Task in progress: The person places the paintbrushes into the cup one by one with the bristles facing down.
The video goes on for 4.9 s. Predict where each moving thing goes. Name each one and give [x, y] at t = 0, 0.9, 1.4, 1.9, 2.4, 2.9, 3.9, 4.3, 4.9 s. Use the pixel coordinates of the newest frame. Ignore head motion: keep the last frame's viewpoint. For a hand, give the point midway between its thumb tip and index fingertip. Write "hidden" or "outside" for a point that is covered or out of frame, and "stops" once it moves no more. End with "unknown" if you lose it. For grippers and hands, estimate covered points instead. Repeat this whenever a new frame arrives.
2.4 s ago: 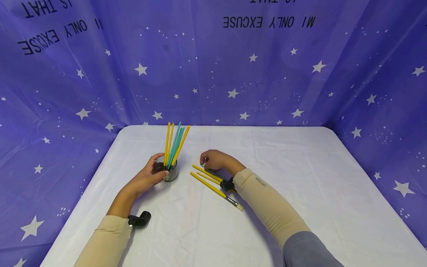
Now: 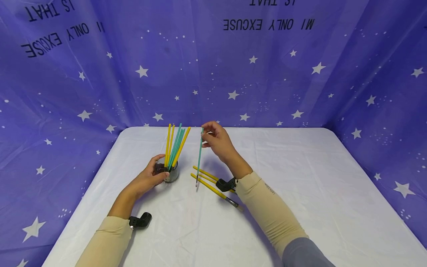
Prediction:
thin teal paintbrush: [199, 159] [187, 148] [180, 153] stops
right hand: [201, 131] [198, 125] [187, 137] [190, 140] [193, 159] [195, 168] stops

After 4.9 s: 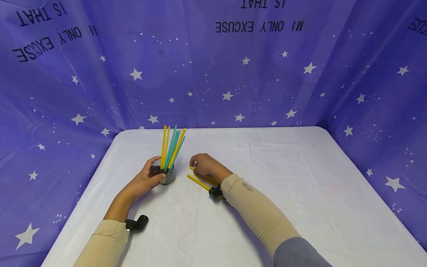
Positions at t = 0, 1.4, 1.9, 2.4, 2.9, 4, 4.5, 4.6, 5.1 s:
thick yellow paintbrush: [211, 179] [214, 173] [209, 172] [201, 168] [196, 158] [187, 142] [180, 149] [178, 151] [176, 152]
right hand: [192, 171] [195, 154] [195, 146] [195, 138] [199, 130] [201, 120] [190, 129] [189, 131] [185, 131]

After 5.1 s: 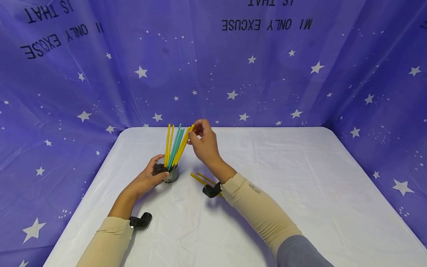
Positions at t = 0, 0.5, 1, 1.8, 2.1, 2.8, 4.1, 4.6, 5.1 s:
thin yellow paintbrush: [212, 182] [212, 182] [212, 182] [212, 182] [212, 182] [218, 184] [219, 176] [212, 173] [201, 153]
right hand: [190, 130] [188, 134] [189, 141] [197, 170] [199, 174] [200, 176] [201, 160] [200, 147] [204, 128]

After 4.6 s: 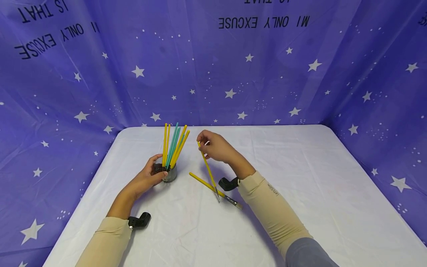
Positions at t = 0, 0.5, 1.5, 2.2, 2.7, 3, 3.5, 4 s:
thin yellow paintbrush: [209, 172] [198, 153] [182, 148] [178, 152] stops
right hand: [198, 146] [201, 127] [191, 129] [183, 138] [183, 152] [185, 164] [190, 173] [193, 176]

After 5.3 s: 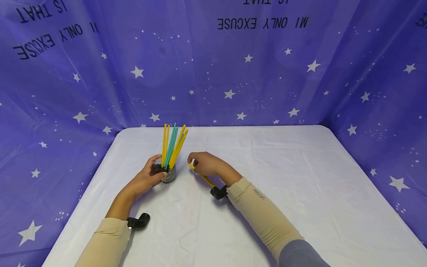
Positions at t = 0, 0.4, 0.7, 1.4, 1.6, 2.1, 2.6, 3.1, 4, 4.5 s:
wide flat yellow paintbrush: [212, 185] [209, 177] [207, 174] [196, 163] [193, 156] [191, 143] [185, 145] [175, 152] stops
left hand: [163, 165] [163, 165] [163, 165] [163, 165] [163, 165] [163, 165] [163, 165] [163, 165] [161, 165] [147, 167]
right hand: [192, 168] [190, 157] [190, 149] [194, 133] [195, 130] [203, 120] [197, 124] [183, 134] [224, 155] [302, 163]

